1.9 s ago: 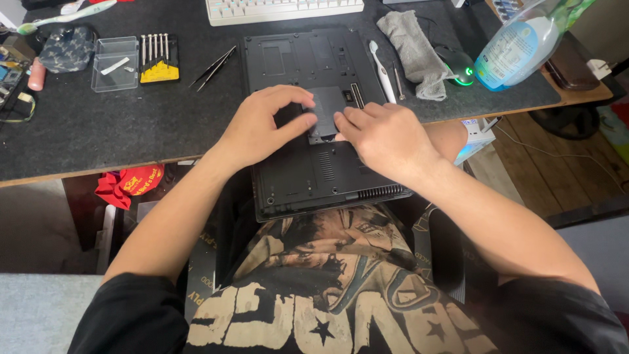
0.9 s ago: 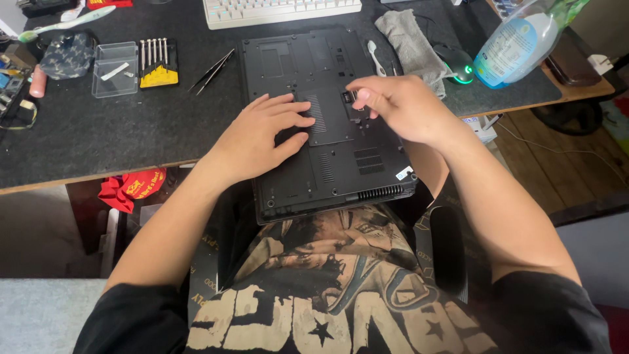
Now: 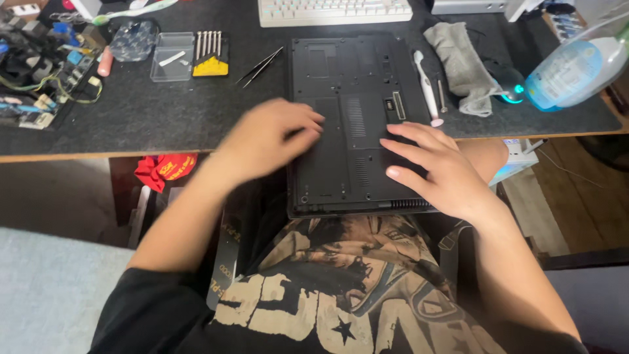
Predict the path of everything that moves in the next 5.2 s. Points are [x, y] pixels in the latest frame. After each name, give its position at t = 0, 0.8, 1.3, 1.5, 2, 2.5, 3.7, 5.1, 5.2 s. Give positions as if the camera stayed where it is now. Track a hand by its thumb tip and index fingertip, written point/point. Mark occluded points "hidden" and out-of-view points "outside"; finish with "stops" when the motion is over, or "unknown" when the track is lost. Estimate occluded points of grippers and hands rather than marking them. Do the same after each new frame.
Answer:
left hand: [312, 138]/[316, 134] [202, 97]/[199, 95] [379, 142]/[371, 145] [383, 143]/[371, 147] [385, 144]/[376, 148] [381, 146]/[375, 146] [369, 152]/[373, 150] [413, 184]/[414, 190] [413, 185]/[413, 191]
right hand: [392, 178]/[384, 151] [403, 187]/[396, 164] [400, 187]/[396, 166] [397, 186]/[395, 165] [399, 186]/[395, 165] [398, 186]/[395, 166] [399, 185]/[395, 166] [417, 183]/[416, 173] [416, 183]/[416, 174]

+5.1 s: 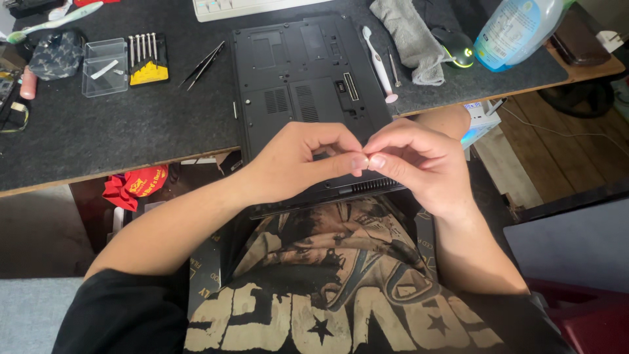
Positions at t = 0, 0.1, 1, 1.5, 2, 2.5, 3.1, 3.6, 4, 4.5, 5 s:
small silver precision screwdriver: [393, 67] [393, 67] [393, 67] [392, 55] [401, 72] [364, 97] [351, 95] [350, 99] [348, 101] hidden hidden
left hand: [365, 166]/[369, 171] [365, 167]/[369, 172] [344, 164]/[344, 161] [257, 113]/[259, 118] [323, 156]/[334, 124] [327, 121]/[338, 109] [321, 118]/[335, 101] stops
right hand: [374, 163]/[371, 153] [373, 163]/[371, 155] [380, 126]/[377, 133] [401, 82]/[399, 64] [420, 80]/[394, 71] [387, 62]/[365, 83] [359, 61]/[356, 89] [356, 70]/[356, 94] [340, 107]/[360, 107] [345, 122]/[351, 110] [344, 114]/[344, 99]

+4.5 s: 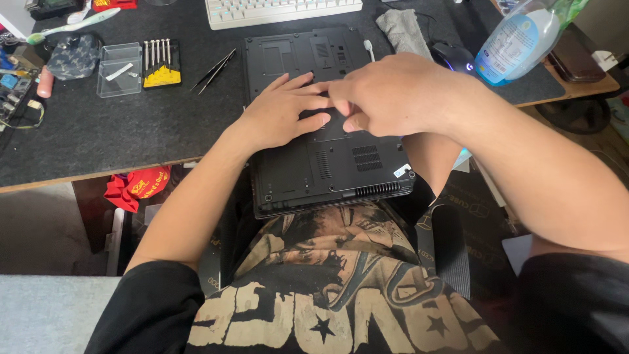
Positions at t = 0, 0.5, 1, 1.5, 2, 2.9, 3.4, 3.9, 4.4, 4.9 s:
left hand: [327, 121]/[342, 110] [327, 120]/[342, 110] [328, 120]/[345, 109] [329, 122]/[339, 114] [327, 122]/[338, 115] [330, 124]/[339, 110] [330, 123]/[339, 116] [328, 121]/[338, 114] [258, 79]/[286, 87] [262, 70]/[293, 86]
right hand: [350, 128]/[357, 117] [349, 120]/[350, 106] [345, 120]/[368, 118] [323, 124]/[328, 121] [323, 124]/[328, 122] [316, 126]/[318, 115] [314, 130]/[327, 120] [327, 133]/[336, 133] stops

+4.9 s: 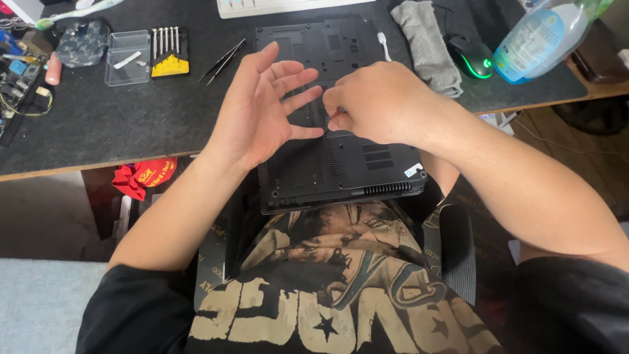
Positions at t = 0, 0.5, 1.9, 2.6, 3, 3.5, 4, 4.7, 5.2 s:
small silver precision screwdriver: hidden hidden hidden hidden hidden hidden [348, 106] [369, 99] [393, 100]
left hand: [274, 58]/[305, 76] [272, 59]/[303, 79] [262, 57]/[292, 78] [259, 58]/[289, 80] [257, 57]/[289, 78] [252, 51]/[287, 73] [321, 119]/[324, 116] [331, 137]/[331, 128] [330, 129]/[328, 129]
right hand: [335, 126]/[348, 127] [334, 124]/[346, 124] [331, 121]/[326, 118] [334, 120]/[317, 119] [328, 122]/[323, 122] [330, 122]/[325, 127] [348, 112]/[347, 106] [366, 105]/[366, 99] [402, 101]/[401, 96]

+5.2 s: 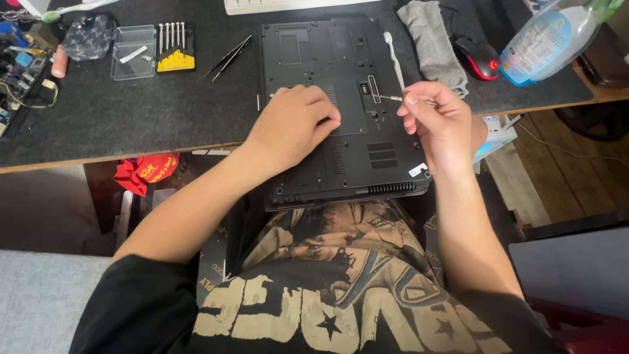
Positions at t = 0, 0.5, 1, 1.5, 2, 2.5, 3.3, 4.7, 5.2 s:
small silver precision screwdriver: [401, 99] [412, 102] [413, 104] [412, 104] [412, 104] [408, 106] [380, 117] [330, 87] [330, 87]
spray bottle of blue cleaner: [545, 44] [545, 44] [545, 44] [545, 44] [545, 44] [545, 44] [545, 44] [565, 61] [462, 164]
left hand: [337, 128]/[335, 128] [331, 125]/[328, 123] [338, 129]/[330, 128] [335, 129]/[324, 128] [334, 135]/[327, 133] [322, 146]/[326, 137] [315, 151]/[317, 140] [283, 98]/[284, 96] [265, 185]/[243, 227]
right hand: [410, 101]/[409, 95] [421, 108]/[420, 101] [421, 109]/[420, 103] [422, 110]/[420, 104] [421, 111]/[420, 104] [416, 112]/[416, 103] [373, 121]/[372, 113] outside [410, 148]/[397, 117]

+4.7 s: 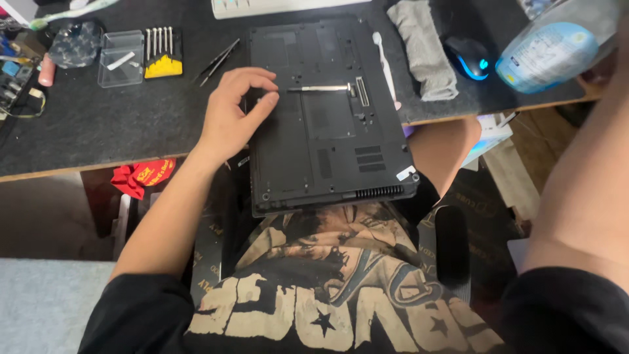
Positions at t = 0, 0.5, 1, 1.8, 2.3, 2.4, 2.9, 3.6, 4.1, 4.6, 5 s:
spray bottle of blue cleaner: [552, 54] [451, 157] [445, 151] [497, 92] [531, 54] [538, 52] stops
white toothbrush with pink end: [387, 72] [387, 72] [387, 72] [387, 72] [387, 72] [387, 72] [387, 62] [365, 80] [385, 99] [389, 109] [390, 111]
left hand: [272, 97]/[274, 96] [254, 184]/[234, 227] [94, 105]/[211, 178] [284, 106]/[288, 101] [299, 107]/[306, 87] [296, 102]/[303, 87] [294, 99]/[297, 88] [292, 98]/[297, 88] [313, 135]/[313, 129] [316, 139]/[310, 136] [289, 124]/[285, 120]
right hand: outside [400, 143]/[386, 113] [389, 142]/[373, 122] unknown

